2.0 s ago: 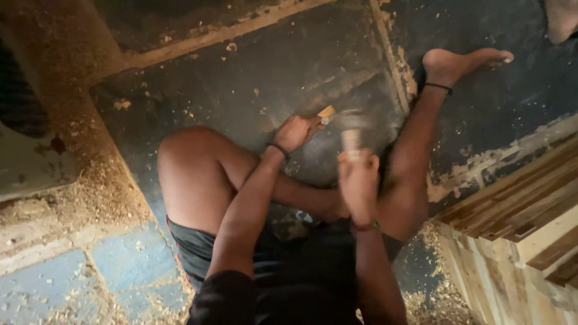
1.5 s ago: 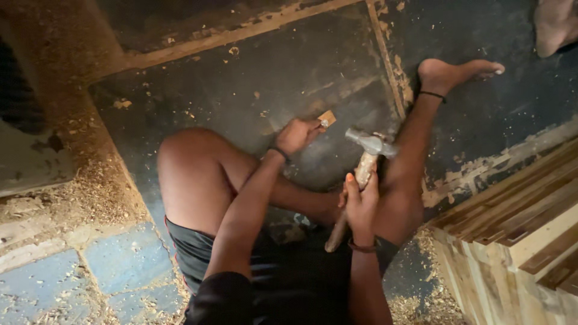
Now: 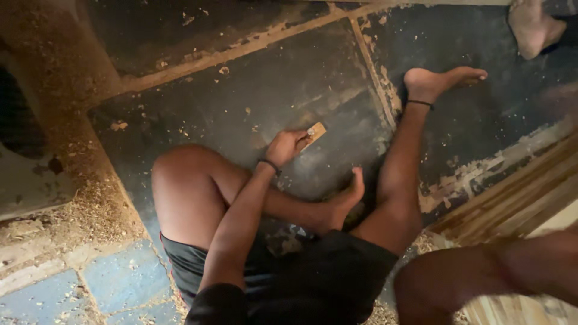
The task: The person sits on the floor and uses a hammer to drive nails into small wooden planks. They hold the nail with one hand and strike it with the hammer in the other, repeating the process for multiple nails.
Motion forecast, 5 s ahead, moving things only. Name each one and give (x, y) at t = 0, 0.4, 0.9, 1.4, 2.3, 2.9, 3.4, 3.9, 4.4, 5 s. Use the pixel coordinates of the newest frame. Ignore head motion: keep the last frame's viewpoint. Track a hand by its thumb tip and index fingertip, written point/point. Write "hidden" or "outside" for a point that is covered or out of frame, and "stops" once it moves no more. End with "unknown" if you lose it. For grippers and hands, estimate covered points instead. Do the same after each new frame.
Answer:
ball-peen hammer with wooden handle: hidden (409, 141) (416, 147) (456, 140) (356, 203) (346, 178) (420, 175) (367, 171) (402, 182) (345, 163)
large metal nail: (309, 134) (313, 133) (314, 140) (294, 139) (298, 125) (304, 126) (304, 129) (307, 131) stops
left hand: (310, 140)/(308, 136) (312, 139)/(312, 133) (306, 144)/(309, 141) (293, 144)/(297, 138) (301, 135)/(299, 127) (303, 132)/(303, 127) (305, 135)/(300, 132) (306, 138)/(306, 132) stops
right hand: (450, 79)/(475, 86) (384, 125)/(392, 126) (381, 135)/(388, 136) (421, 161)/(427, 159) (328, 241)/(336, 240) (326, 217)/(334, 211) (364, 203)/(379, 193) (346, 211)/(359, 204) (356, 214)/(369, 206) (333, 208)/(344, 202)

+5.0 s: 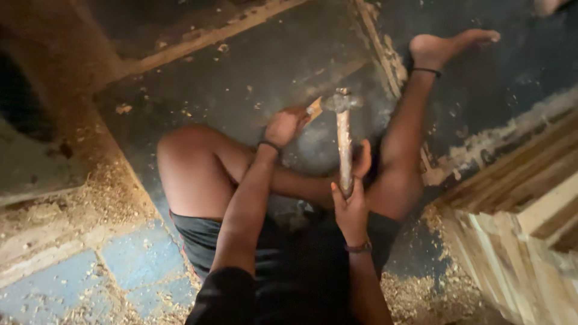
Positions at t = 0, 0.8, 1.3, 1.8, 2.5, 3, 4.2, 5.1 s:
ball-peen hammer with wooden handle: (344, 140) (427, 145) (347, 141) (366, 155) (325, 146) (365, 154) (344, 155) (327, 140)
right hand: (334, 185)/(345, 179) (369, 186)/(381, 179) (339, 184)/(349, 189) (342, 196)/(350, 200) (328, 185)/(341, 182) (341, 194)/(347, 198) (335, 195)/(345, 191) (327, 177)/(341, 173)

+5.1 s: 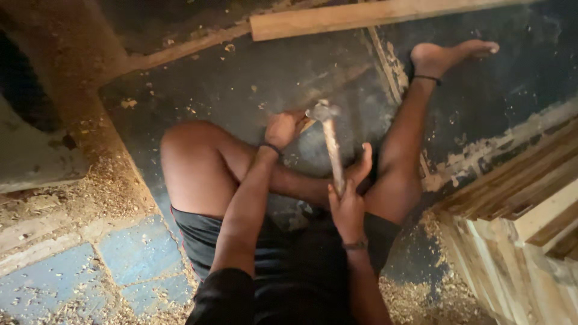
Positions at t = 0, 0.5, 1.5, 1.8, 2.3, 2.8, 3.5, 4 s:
ball-peen hammer with wooden handle: (331, 146) (358, 152) (347, 146) (367, 157) (455, 161) (355, 148) (373, 155) (369, 148)
right hand: (329, 183)/(343, 180) (338, 194)/(346, 195) (334, 189)/(342, 193) (340, 199)/(347, 203) (377, 197)/(390, 190) (336, 197)/(343, 195) (341, 194)/(348, 194) (343, 188)/(353, 189)

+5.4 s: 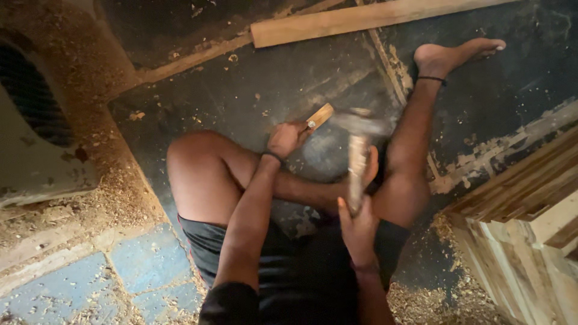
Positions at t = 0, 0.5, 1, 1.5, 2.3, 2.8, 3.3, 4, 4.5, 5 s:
ball-peen hammer with wooden handle: (358, 162) (359, 164) (369, 166) (392, 160) (354, 170) (390, 160) (353, 162) (368, 158) (327, 154) (363, 200)
right hand: (340, 199)/(351, 196) (343, 206)/(350, 209) (345, 206)/(352, 210) (356, 199)/(367, 198) (340, 211)/(348, 215) (357, 201)/(366, 200) (342, 202)/(352, 203) (347, 203)/(354, 209) (335, 196)/(349, 188) (345, 242)/(353, 249)

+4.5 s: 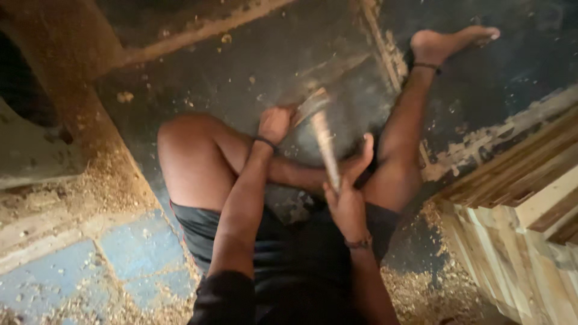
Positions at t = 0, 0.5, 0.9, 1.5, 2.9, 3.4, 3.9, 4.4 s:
ball-peen hammer with wooden handle: (323, 140) (358, 186) (370, 172) (316, 141) (392, 200) (455, 227) (369, 198) (349, 182)
large metal nail: (300, 105) (299, 104) (302, 102) hidden (314, 134) (310, 113) (311, 123) (316, 128)
small wooden plank: (312, 104) (312, 104) (312, 104) (312, 104) (327, 145) (333, 140) stops
left hand: (297, 113)/(295, 111) (300, 110)/(299, 104) (302, 107)/(299, 105) (292, 113)/(291, 113) (308, 138)/(306, 134) (308, 123)/(307, 116) (312, 131)/(312, 129) (314, 136)/(316, 132)
right hand: (331, 182)/(344, 174) (340, 228)/(348, 234) (349, 213)/(357, 220) (325, 182)/(339, 183) (360, 225)/(365, 223) (398, 213)/(411, 209) (342, 212)/(348, 212) (326, 206)/(333, 205)

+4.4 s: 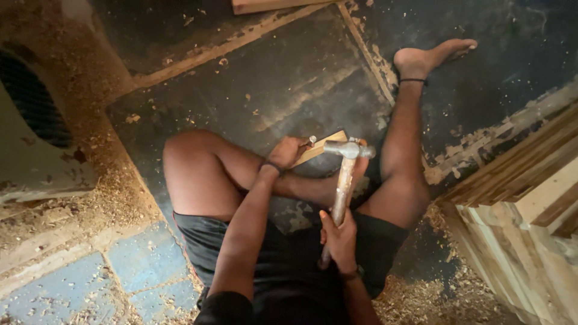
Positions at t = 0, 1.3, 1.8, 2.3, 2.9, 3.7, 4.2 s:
ball-peen hammer with wooden handle: (343, 188) (348, 179) (350, 173) (353, 181) (392, 172) (348, 180) (350, 189)
right hand: (322, 212)/(329, 211) (334, 207)/(341, 207) (336, 196)/(348, 196) (340, 206)/(344, 206) (364, 197)/(375, 202) (345, 185)/(364, 176) outside

